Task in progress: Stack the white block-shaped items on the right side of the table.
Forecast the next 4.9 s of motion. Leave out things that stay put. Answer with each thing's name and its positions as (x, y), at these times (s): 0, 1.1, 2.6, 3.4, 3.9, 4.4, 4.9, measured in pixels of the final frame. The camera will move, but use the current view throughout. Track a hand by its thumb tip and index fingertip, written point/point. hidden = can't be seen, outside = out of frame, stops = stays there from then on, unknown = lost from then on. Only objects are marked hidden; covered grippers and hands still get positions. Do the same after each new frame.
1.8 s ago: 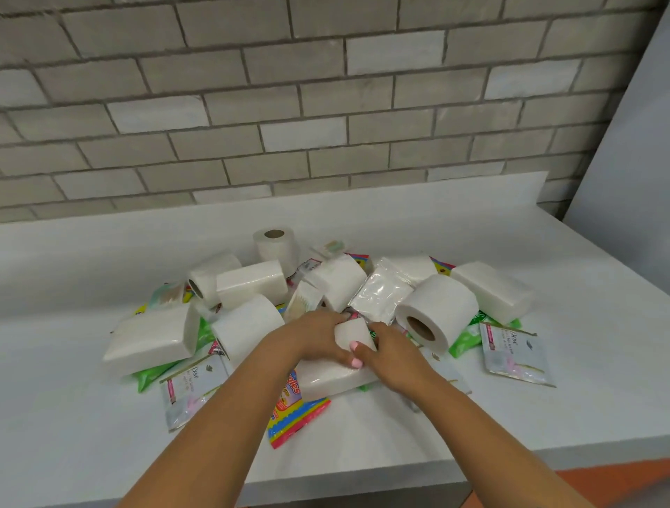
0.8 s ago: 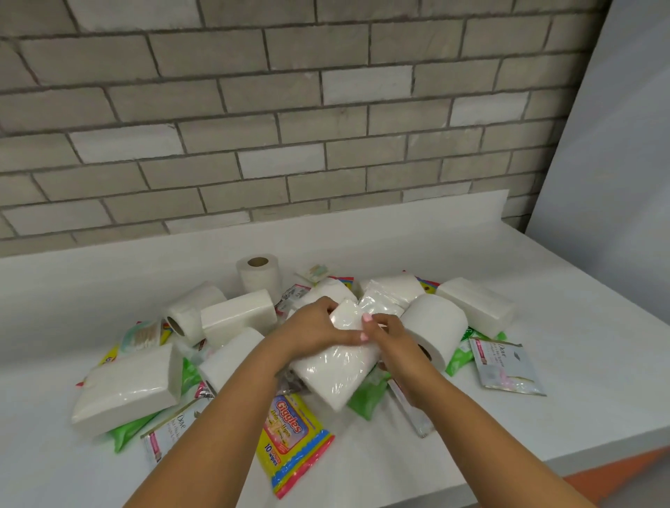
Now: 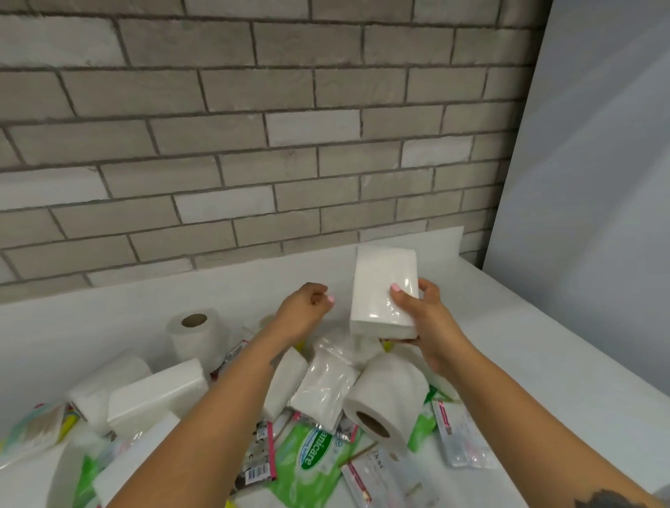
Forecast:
white wrapped tissue block: (384, 291) (385, 252) (362, 275) (361, 272) (362, 272) (362, 272) (357, 277)
white wrapped tissue block: (351, 346) (354, 347) (331, 283) stops
left hand: (332, 295)/(327, 288) (365, 349)/(344, 336) (335, 259)/(318, 276) (341, 279)/(303, 278) (343, 297)/(331, 271) (351, 298)/(332, 267) (314, 270)/(302, 250)
right hand: (391, 287)/(405, 278) (387, 244)/(388, 250) (370, 264)/(384, 263) (367, 286)/(366, 270) (365, 286)/(359, 271) (366, 287)/(359, 271) (343, 281)/(343, 258)

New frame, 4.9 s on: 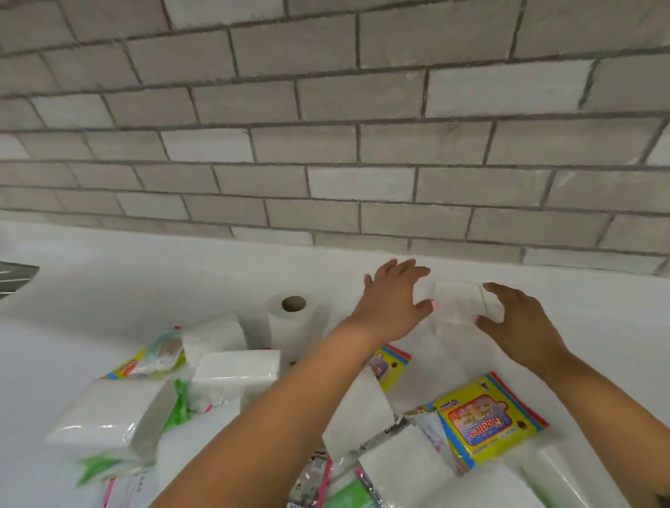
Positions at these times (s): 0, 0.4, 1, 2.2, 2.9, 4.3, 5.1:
white wrapped tissue block: (237, 377) (237, 377) (250, 376) outside (24, 206) (389, 196) (390, 215)
white wrapped tissue block: (113, 417) (113, 417) (113, 417) (104, 420) (118, 343) (511, 296) (507, 296)
left hand: (434, 297)/(426, 264) (305, 326)/(312, 288) (263, 399)/(273, 348) (22, 276)/outside (31, 185)/(19, 138) (402, 180)/(373, 153) (409, 197)/(375, 175)
right hand: (474, 319)/(485, 285) (417, 307)/(434, 270) (361, 333)/(381, 286) (89, 478)/(114, 380) (117, 394)/(118, 308) (499, 305)/(527, 275) (509, 317)/(503, 284)

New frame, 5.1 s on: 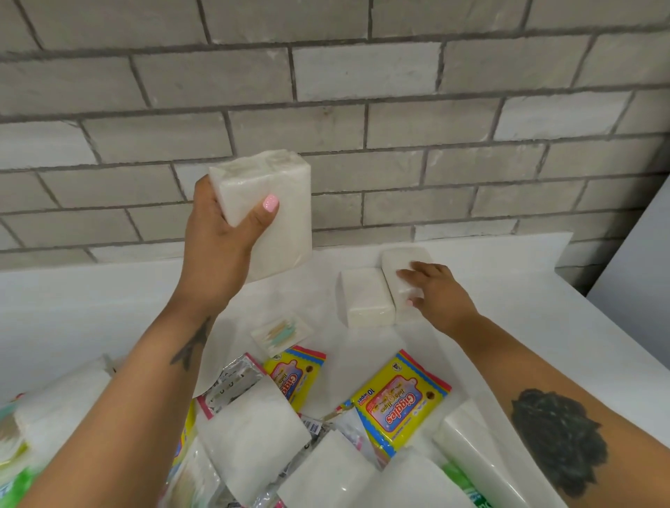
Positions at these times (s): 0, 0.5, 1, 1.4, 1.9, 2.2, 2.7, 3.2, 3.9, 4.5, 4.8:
white wrapped tissue block: (264, 215) (306, 227) (360, 270) (366, 275) (366, 277) (369, 277) (370, 277) (372, 290) stops
white wrapped tissue block: (406, 274) (406, 271) (408, 267) (412, 270) (415, 274) (416, 274) (416, 274) (422, 289) stops
white wrapped tissue block: (482, 456) (482, 456) (482, 456) (482, 456) (482, 456) (482, 456) (482, 456) (482, 456) (500, 463) (427, 314) (398, 262)
left hand: (280, 192)/(241, 170) (304, 196)/(293, 193) (355, 238)/(340, 259) (359, 247)/(348, 271) (370, 276)/(358, 283) (374, 275)/(363, 281) (376, 270)/(339, 260) (402, 284)/(389, 267) (435, 361)/(425, 343) (426, 305)/(421, 324) (381, 248)/(377, 264)
right hand: (410, 294)/(401, 264) (408, 292)/(397, 263) (404, 290)/(396, 262) (406, 292)/(397, 261) (412, 272)/(426, 274) (414, 274)/(435, 267) (414, 274)/(434, 264) (455, 295)/(472, 279) (480, 484)/(488, 377) (410, 338)/(446, 275) (400, 310)/(409, 246)

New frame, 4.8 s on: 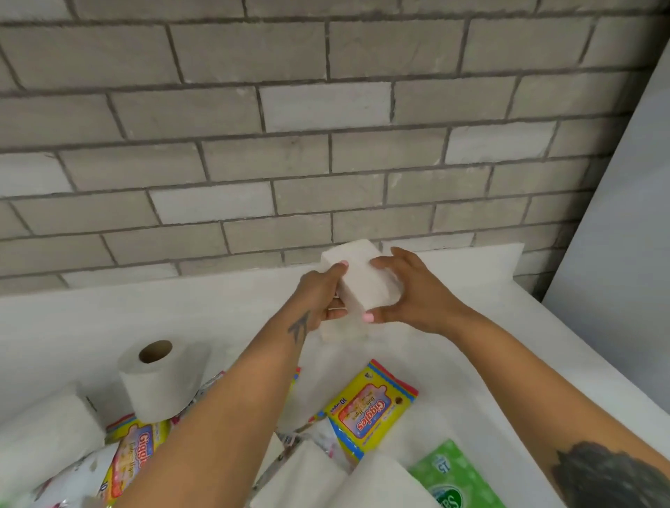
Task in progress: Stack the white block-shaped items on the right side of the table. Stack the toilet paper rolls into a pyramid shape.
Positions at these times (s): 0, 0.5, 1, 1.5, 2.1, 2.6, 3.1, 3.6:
white toilet paper roll: (382, 485) (382, 485) (382, 485) (382, 485) (382, 485) (382, 485) outside (378, 471)
left hand: (346, 262)/(345, 278) (349, 244)/(348, 274) (355, 293)/(355, 259) (352, 284)/(355, 255) (287, 327)/(276, 302) (326, 356)/(312, 337) outside/(395, 426) (403, 486)/(374, 407)
right hand: (363, 319)/(371, 260) (373, 288)/(367, 257) (367, 286)/(364, 257) (366, 281)/(363, 254) (362, 282)/(369, 242) (371, 308)/(376, 270) (371, 324)/(379, 282) (338, 327)/(341, 291)

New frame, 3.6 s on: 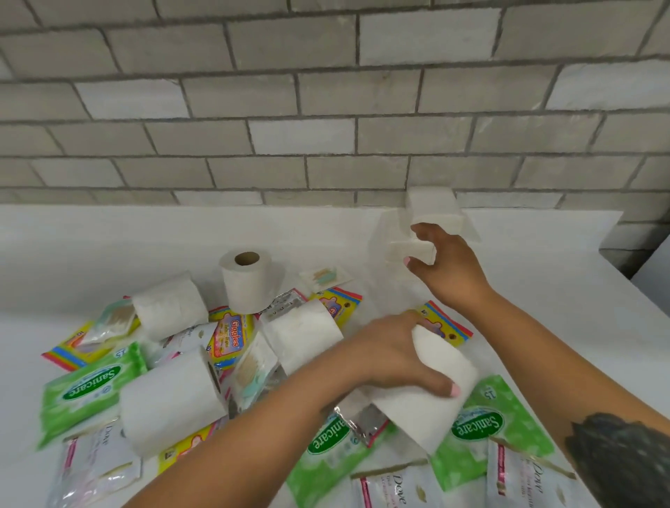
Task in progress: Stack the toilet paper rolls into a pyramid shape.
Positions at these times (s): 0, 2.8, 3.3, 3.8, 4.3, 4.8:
white toilet paper roll: (424, 388) (341, 224) stops
white toilet paper roll: (247, 280) (246, 282) (301, 237) (308, 240) stops
clear cotton swab packet: (326, 278) hidden hidden (342, 302) (345, 308) (345, 308)
right hand: (406, 256)/(412, 225) (225, 281)/(243, 250) (284, 233)/(296, 202) (289, 235)/(303, 216) (289, 231)/(300, 210) (324, 240)/(321, 233)

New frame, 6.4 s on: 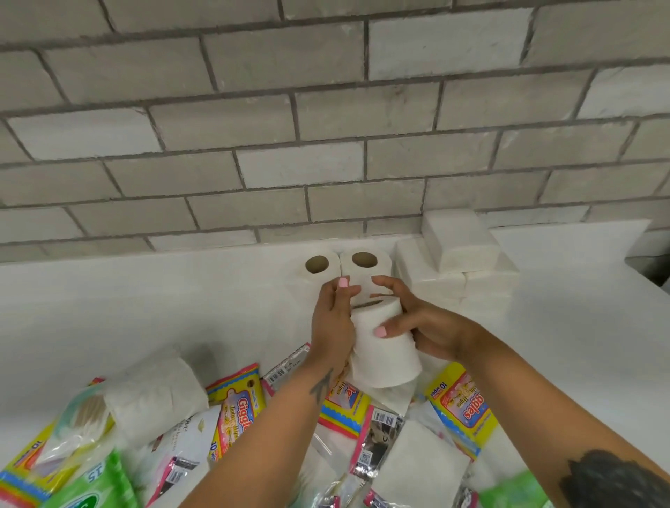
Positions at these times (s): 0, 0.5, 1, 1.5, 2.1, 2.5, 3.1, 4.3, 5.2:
white toilet paper roll: (383, 341) (387, 299) (368, 315) (368, 315) (362, 314) stops
white toilet paper roll: (156, 396) (156, 396) (156, 396) (156, 396) (156, 396) (165, 389) (246, 320) (311, 319) (292, 349)
left hand: (343, 279)/(352, 277) (369, 332)/(369, 343) (385, 375)/(379, 359) (385, 375)/(377, 370) (214, 400)/(172, 320) (182, 406)/(165, 341) (271, 324)/(249, 287) (322, 343)/(295, 295) (175, 448)/(179, 408)
right hand: (375, 336)/(365, 282) (372, 296)/(390, 251) (355, 322)/(371, 281) (349, 329)/(374, 280) (326, 309)/(346, 268) (300, 336)/(304, 300) (273, 403)/(279, 374) (275, 414)/(279, 385) (222, 462)/(228, 433)

